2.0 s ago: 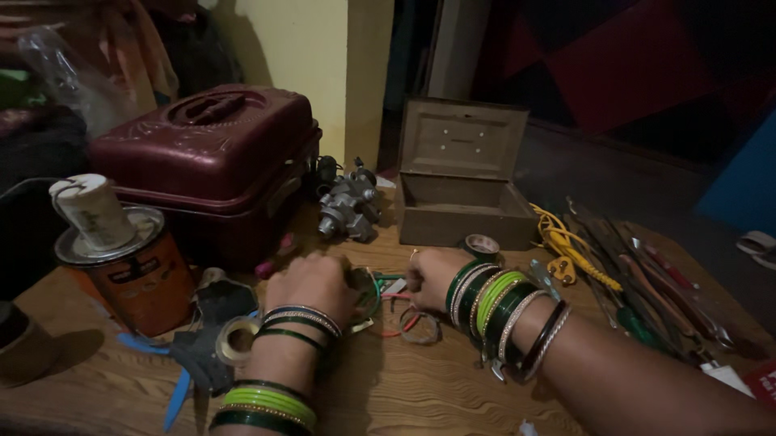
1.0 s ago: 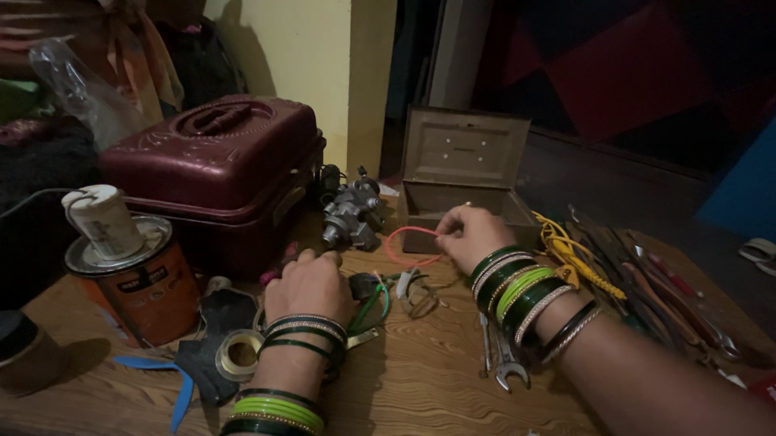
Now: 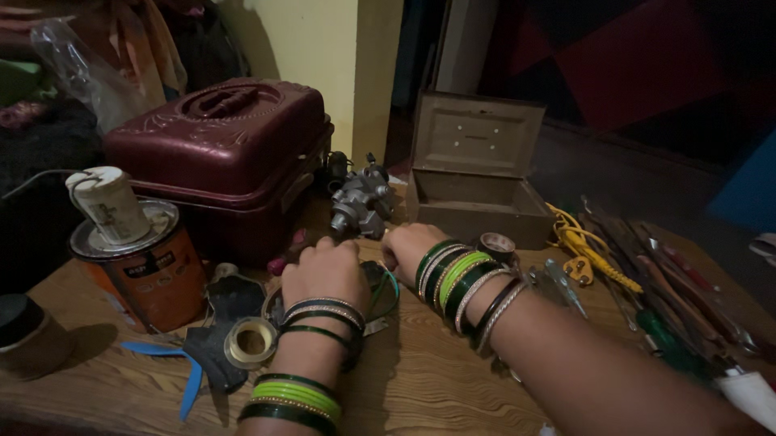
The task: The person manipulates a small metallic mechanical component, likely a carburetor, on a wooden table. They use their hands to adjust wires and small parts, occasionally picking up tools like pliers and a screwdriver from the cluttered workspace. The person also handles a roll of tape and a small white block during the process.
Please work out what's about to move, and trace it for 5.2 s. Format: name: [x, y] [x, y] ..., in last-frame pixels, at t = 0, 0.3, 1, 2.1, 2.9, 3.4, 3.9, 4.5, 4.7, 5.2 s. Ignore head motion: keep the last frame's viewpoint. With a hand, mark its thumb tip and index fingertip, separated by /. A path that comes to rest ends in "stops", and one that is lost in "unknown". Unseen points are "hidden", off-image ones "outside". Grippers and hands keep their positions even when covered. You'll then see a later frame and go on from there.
red wire loop: hidden hidden hidden [431, 256] [431, 256] [431, 256] [418, 246] [337, 211] [328, 211] [305, 204]
left hand: [353, 266]/[350, 256] [376, 291]/[374, 264] [371, 293]/[375, 272] [394, 278]/[405, 258] [392, 280]/[390, 264] [402, 284]/[405, 275] [382, 234]/[380, 232] [350, 217]/[355, 215] [353, 216]/[354, 215] [342, 212]/[336, 213]
right hand: [398, 269]/[393, 263] [408, 271]/[394, 262] [397, 268]/[398, 262] [468, 276]/[473, 278] [424, 293]/[431, 291] [425, 281]/[434, 287] [429, 265]/[433, 260] [364, 226]/[369, 225] [362, 233]/[364, 226] [393, 304]/[387, 293]

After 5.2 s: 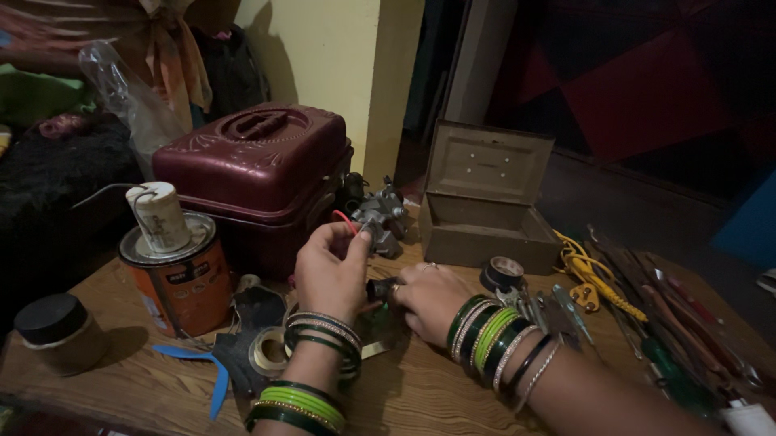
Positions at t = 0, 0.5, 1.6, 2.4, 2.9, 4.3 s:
red wire loop: [346, 222] [351, 216] [287, 207] [278, 210] [278, 210] [301, 211]
teal wire: hidden [398, 213] [339, 200] [325, 202] [327, 202] [346, 210]
white block: [344, 297] [344, 297] [344, 297] [340, 295] [368, 280] [436, 372]
left hand: [366, 229]/[359, 229] [368, 224]/[366, 219] [327, 219]/[318, 213] [316, 220]/[304, 215] [316, 220]/[305, 215] [334, 226]/[322, 220]
right hand: [408, 320]/[403, 309] [407, 235]/[409, 237] [385, 305]/[369, 277] [359, 290]/[353, 261] [372, 278]/[371, 261] [371, 296]/[376, 283]

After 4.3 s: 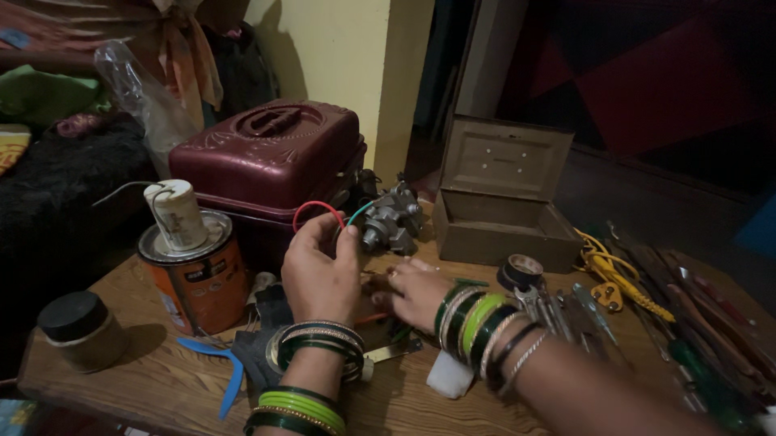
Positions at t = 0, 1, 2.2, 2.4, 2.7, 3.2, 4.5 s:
red wire loop: [318, 212] [318, 213] [376, 257] [377, 257] [378, 247] [378, 253] [378, 253]
teal wire: [361, 211] [364, 213] [373, 260] [376, 259] [378, 247] [386, 265] [386, 265]
thin beige tape ring: hidden hidden [390, 328] [390, 328] [384, 329] [374, 331] [394, 272]
left hand: [349, 227]/[337, 221] [350, 228]/[339, 222] [366, 275]/[364, 263] [374, 283]/[379, 270] [385, 277]/[392, 259] [344, 249]/[345, 233] [368, 263]/[363, 256]
right hand: [385, 297]/[389, 283] [394, 326]/[388, 299] [393, 296]/[378, 280] [403, 295]/[386, 284] [408, 284]/[387, 269] [386, 290]/[389, 279] [423, 250]/[423, 242]

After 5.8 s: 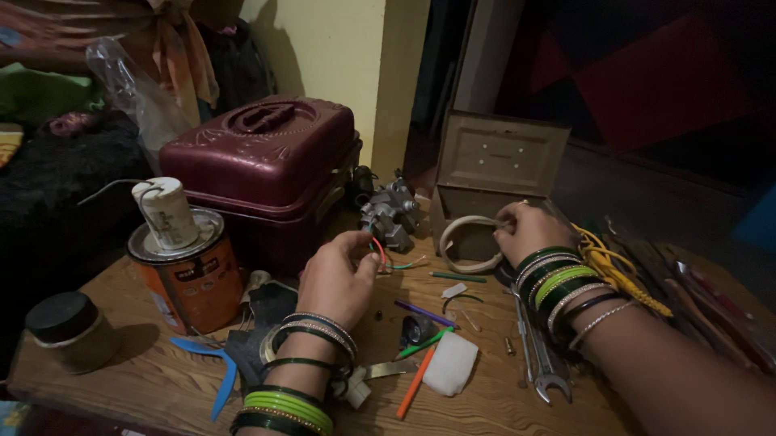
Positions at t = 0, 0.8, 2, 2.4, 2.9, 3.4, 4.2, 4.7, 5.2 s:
orange stick: [417, 380] [417, 380] [417, 380] [417, 380] [417, 380] [417, 380] [418, 361] [419, 348] [400, 328]
bright green stick: [424, 343] [424, 343] [424, 343] [415, 350] [411, 317] [419, 292] [431, 251] [426, 319] [433, 315]
purple stick: [424, 312] [424, 312] [408, 300] [402, 270] [391, 256] [416, 263] [438, 252] [425, 328] [432, 324]
dark green stick: [458, 276] hidden [440, 299] [427, 330] [428, 309] hidden hidden hidden [405, 318]
left hand: [373, 257]/[364, 238] [309, 241]/[305, 225] [387, 307]/[384, 284] [377, 288]/[375, 273] [373, 274]/[371, 265] [406, 280]/[401, 275] [421, 373]/[402, 344] [418, 350]/[383, 325] [363, 293]/[356, 287]
right hand: [498, 237]/[502, 224] [447, 277]/[446, 272] [425, 329]/[427, 320] [431, 349]/[420, 329] [431, 326]/[434, 318] [433, 232]/[412, 255] [433, 260]/[427, 268] [437, 339]/[435, 320] [438, 326]/[440, 312]

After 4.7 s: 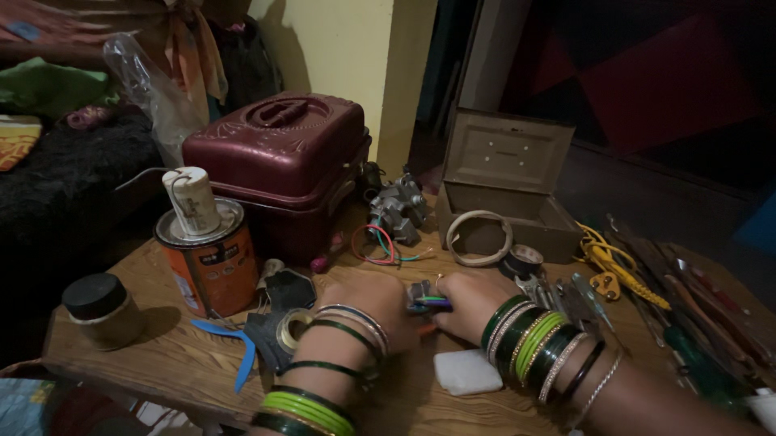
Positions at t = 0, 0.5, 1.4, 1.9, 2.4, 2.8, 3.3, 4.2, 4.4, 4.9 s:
orange stick: [426, 329] [409, 311] [375, 275] [369, 277] [363, 279] stops
bright green stick: [434, 299] [442, 295] [396, 274] [386, 272] [374, 268] stops
purple stick: [434, 305] [443, 301] [415, 257] [373, 263] [374, 275] stops
dark green stick: hidden [413, 300] hidden hidden [373, 263] [373, 263] [373, 263] hidden hidden hidden
white plastic switch part: [363, 370] [363, 370] [363, 370] [363, 370] [363, 370] [363, 370] [363, 370] [378, 308] [417, 239] [436, 235]
small round metal part: [420, 293] [420, 293] [420, 293] [411, 302] [406, 307] [411, 304] [421, 282] stops
small black part: hidden hidden hidden hidden hidden hidden hidden hidden [349, 233] [385, 225]
left hand: [424, 333]/[391, 310] [373, 279]/[366, 274] [367, 272]/[358, 272] [369, 277]/[364, 268] [353, 279]/[354, 274] [348, 269]/[355, 259] [346, 291]/[343, 280] [349, 253]/[332, 225] [354, 251]/[345, 220] [397, 247]/[381, 205]
right hand: [442, 324]/[439, 306] [442, 312]/[445, 300] [413, 268]/[413, 275] [387, 273]/[377, 262] [403, 297]/[408, 280] [403, 314]/[419, 281] [411, 293]/[423, 255] [364, 321]/[372, 303] [414, 245]/[419, 225] [434, 243]/[440, 229]

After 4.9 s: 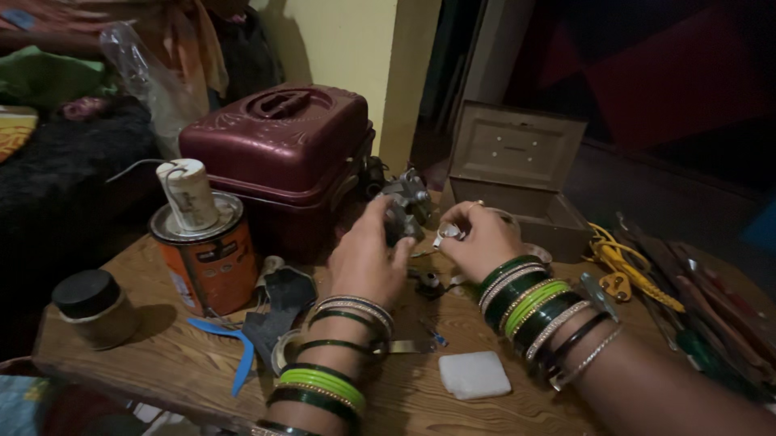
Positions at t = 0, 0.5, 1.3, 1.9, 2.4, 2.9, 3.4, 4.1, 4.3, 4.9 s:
orange stick: [375, 280] [375, 280] [375, 280] [375, 280] [375, 280] [375, 280] [375, 280] [391, 238] [393, 251] [383, 253]
white plastic switch part: [446, 234] [459, 249] [455, 265] [454, 264] [445, 267] hidden hidden hidden hidden hidden
small black part: [395, 223] [431, 227] [430, 234] [441, 251] [463, 277] hidden hidden hidden hidden hidden
left hand: [407, 245]/[390, 202] [433, 244]/[432, 207] [432, 248]/[431, 218] [442, 263]/[439, 234] [421, 243]/[419, 223] [395, 241]/[397, 222] [339, 259]/[342, 253] [347, 244]/[352, 242] [346, 243]/[349, 241] [373, 272]/[370, 273]
right hand: [444, 242]/[450, 227] [458, 256]/[464, 241] [451, 270]/[445, 237] [452, 267]/[437, 226] [461, 290]/[455, 267] [431, 277]/[419, 254] [418, 290]/[406, 274] [415, 243]/[416, 242] [417, 254]/[418, 252] [394, 308]/[379, 276]

